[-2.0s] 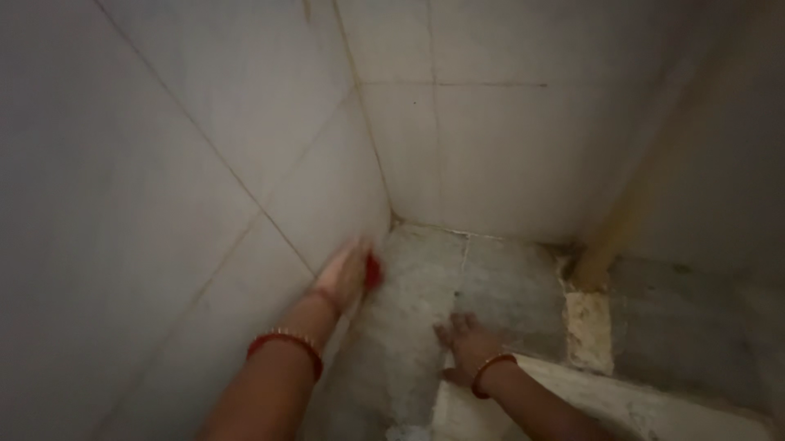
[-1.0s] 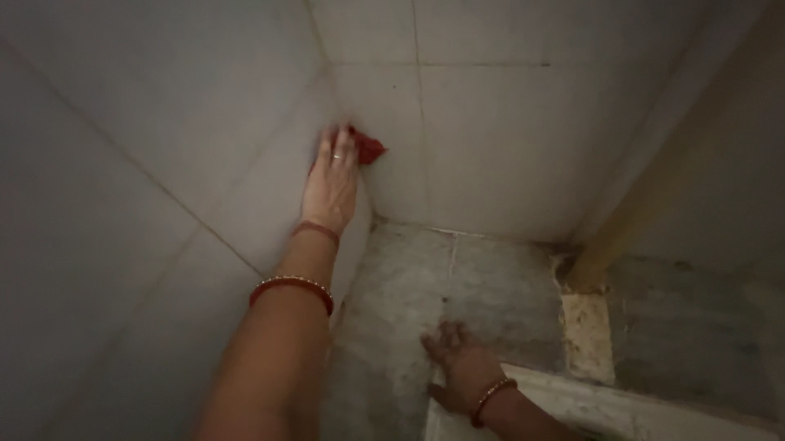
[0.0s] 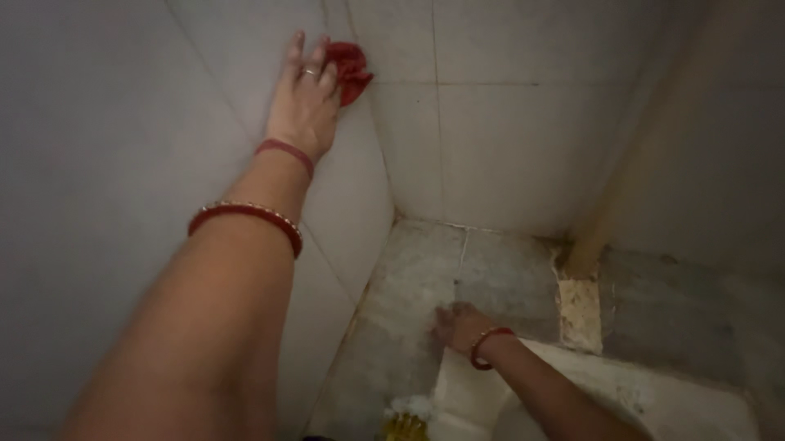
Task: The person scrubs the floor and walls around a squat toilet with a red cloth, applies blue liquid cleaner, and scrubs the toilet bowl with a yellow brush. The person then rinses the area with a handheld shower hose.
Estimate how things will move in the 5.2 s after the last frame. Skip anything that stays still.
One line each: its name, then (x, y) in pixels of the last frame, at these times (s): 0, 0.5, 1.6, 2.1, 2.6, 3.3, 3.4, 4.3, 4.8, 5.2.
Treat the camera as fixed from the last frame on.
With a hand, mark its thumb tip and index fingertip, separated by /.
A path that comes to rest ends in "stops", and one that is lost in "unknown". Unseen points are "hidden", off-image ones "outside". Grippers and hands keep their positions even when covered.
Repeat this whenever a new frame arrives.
red cloth: (348, 71) (329, 345) (307, 253) (316, 285) (316, 247) (337, 375) (329, 353) outside (252, 335) outside
blue toilet cleaner bottle: hidden outside outside (425, 287) (409, 373) stops
left hand: (327, 116)/(334, 84) (301, 355)/(311, 331) (277, 290)/(300, 253) (295, 331)/(310, 288) (282, 289)/(322, 256) (316, 434)/(329, 378) (311, 417)/(323, 363) outside (240, 407)/(258, 342) outside
right hand: (427, 340)/(432, 321) (422, 369)/(428, 335) outside/(287, 423) (423, 290)/(455, 243) (370, 321)/(399, 291) outside/(387, 430) outside outside outside outside

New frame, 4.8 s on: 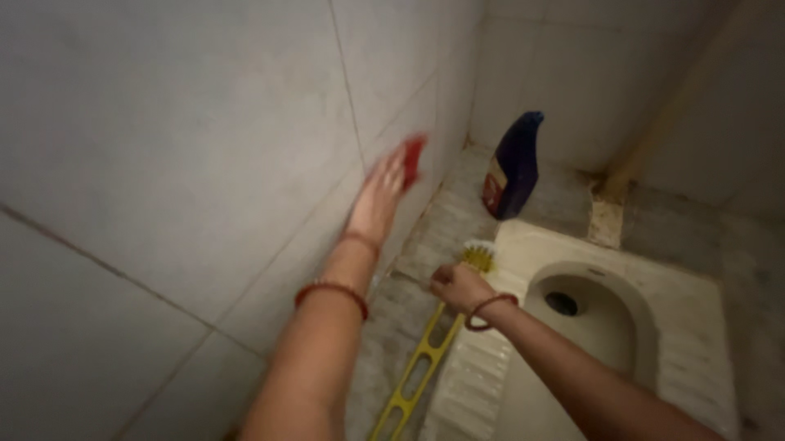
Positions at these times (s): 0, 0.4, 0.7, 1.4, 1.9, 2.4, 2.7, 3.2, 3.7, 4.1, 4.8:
red cloth: (412, 159) (377, 284) (418, 199) (366, 262) (436, 218) (433, 240) (425, 240) (448, 249) (495, 383) (539, 382) (504, 414)
blue toilet cleaner bottle: (512, 169) (512, 169) (512, 169) (512, 169) (512, 169) (526, 160) (529, 160) (532, 169) (488, 315) (446, 343) (335, 389)
left hand: (393, 204)/(415, 165) (361, 306)/(378, 274) (398, 236)/(410, 202) (358, 273)/(353, 268) (444, 217)/(417, 211) (424, 234)/(433, 222) (420, 230)/(429, 217) (455, 217)/(455, 233) (421, 276)/(468, 261) (392, 343)/(451, 286) (320, 416)/(403, 346)
right hand: (432, 287)/(435, 284) (441, 304)/(444, 300) (452, 310)/(453, 303) (528, 381)/(525, 363) (510, 252)/(523, 230) (511, 187)/(544, 173) (510, 185)/(540, 175) (538, 198)/(547, 167) (443, 262)/(468, 253) (414, 308)/(434, 237) (334, 304)/(351, 225)

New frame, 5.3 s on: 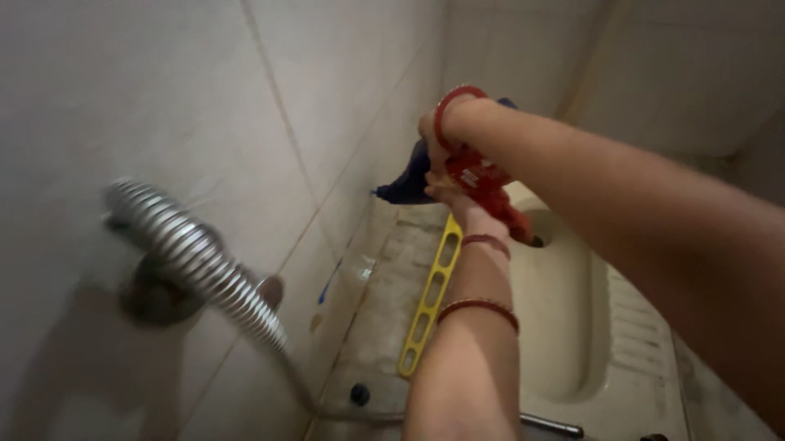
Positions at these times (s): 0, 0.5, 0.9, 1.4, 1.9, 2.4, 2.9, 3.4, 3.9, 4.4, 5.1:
red cloth: (515, 225) (487, 251) (468, 269) (428, 310) (405, 332) (558, 270) (732, 319) (642, 305) (448, 267) (320, 327) (351, 314)
blue toilet cleaner bottle: (448, 169) (418, 221) (430, 215) (369, 287) (433, 281) (650, 251) outside (783, 314) (783, 314) (783, 314) hidden
left hand: (424, 186)/(477, 167) (407, 234)/(442, 214) (415, 242)/(448, 227) (383, 281)/(416, 273) (382, 295)/(394, 294) (567, 238)/(577, 218) (765, 280)/(766, 253) (679, 279)/(661, 257) (474, 217)/(457, 235) (342, 243)/(334, 242) (313, 253)/(345, 243)
right hand: (436, 177)/(434, 140) (409, 250)/(392, 231) (428, 235)/(421, 214) (363, 304)/(348, 285) (422, 286)/(424, 252) (632, 275)/(654, 235) (745, 318)/outside (681, 340)/(683, 377) (468, 223)/(443, 235) (308, 335)/(320, 287) (351, 323)/(353, 290)

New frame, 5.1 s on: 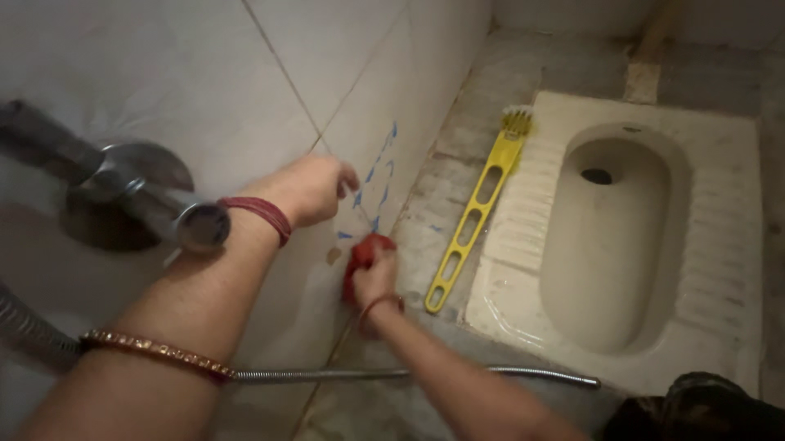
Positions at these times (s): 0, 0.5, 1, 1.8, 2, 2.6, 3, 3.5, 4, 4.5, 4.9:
red cloth: (364, 260) (371, 247) (362, 250) (347, 270) (366, 207) (398, 175) (393, 168) (412, 134) (403, 202) (419, 178) (416, 177)
left hand: (317, 199)/(353, 189) (330, 196)/(358, 184) (326, 216)/(329, 208) (338, 210)/(337, 189) (348, 206)/(351, 169) (371, 171)/(375, 141) (376, 166)/(375, 140) (389, 158)/(403, 120) (386, 160)/(390, 130) (383, 160)/(385, 131) (379, 178)/(382, 150)
right hand: (364, 268)/(367, 236) (370, 250)/(376, 226) (367, 253)/(368, 230) (349, 277)/(360, 249) (368, 221)/(383, 189) (395, 176)/(401, 159) (387, 191)/(395, 170) (383, 168)/(396, 143) (372, 220)/(391, 186) (396, 196)/(398, 189) (405, 185)/(408, 172)

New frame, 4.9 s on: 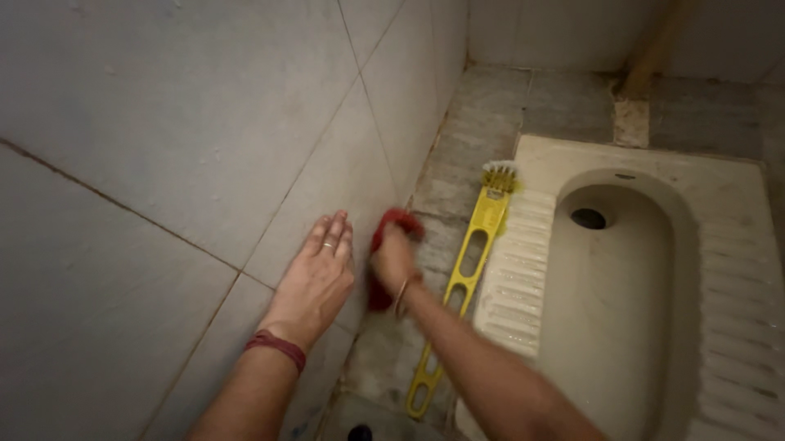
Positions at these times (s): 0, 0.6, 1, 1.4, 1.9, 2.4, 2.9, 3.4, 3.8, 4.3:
red cloth: (392, 239) (401, 223) (373, 265) (390, 231) (413, 205) (409, 218) (380, 274) (340, 330) (375, 258) (338, 301)
left hand: (340, 271)/(342, 235) (343, 269)/(346, 238) (349, 269)/(352, 231) (347, 268)/(349, 236) (351, 267)/(352, 238) (353, 264)/(352, 233) (354, 271)/(358, 245) (321, 295)/(330, 266) (309, 342)/(322, 313) (301, 342)/(303, 329)
right hand: (380, 250)/(383, 233) (382, 242)/(385, 229) (337, 293)/(342, 261) (375, 248)/(373, 245) (394, 212)/(398, 199) (389, 231)/(392, 217) (333, 306)/(328, 281) (306, 357)/(309, 318) (365, 249)/(382, 220) (330, 318)/(331, 282)

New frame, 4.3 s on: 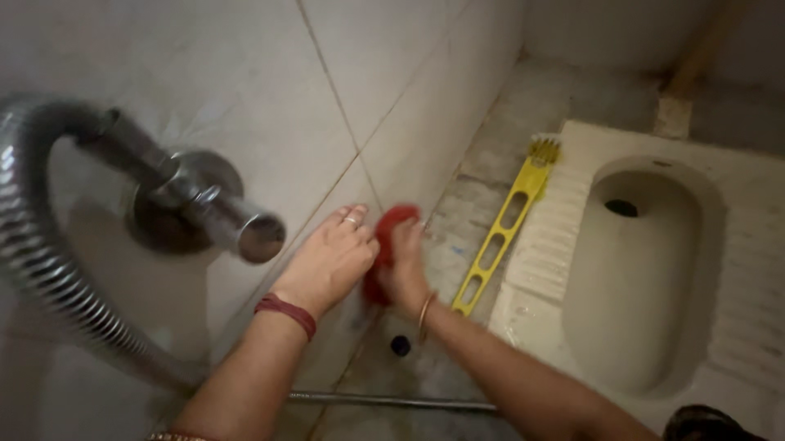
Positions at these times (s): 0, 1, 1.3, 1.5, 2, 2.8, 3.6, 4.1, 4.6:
red cloth: (386, 243) (320, 382) (338, 346) (348, 328) (312, 378) (321, 392) (308, 364) (337, 350) (366, 298)
left hand: (364, 253)/(365, 245) (379, 269)/(377, 267) (358, 275)/(366, 261) (321, 287)/(323, 276) (330, 317)/(337, 291) (284, 367)/(294, 341) (279, 335)/(286, 294) (279, 330)/(285, 295) (305, 319)/(315, 287)
right hand: (376, 257)/(384, 224) (311, 346)/(334, 315) (329, 307)/(340, 283) (339, 301)/(359, 287) (307, 324)/(313, 308) (306, 364)/(327, 345) (269, 369)/(297, 341) (330, 312)/(346, 296) (356, 299)/(361, 278)

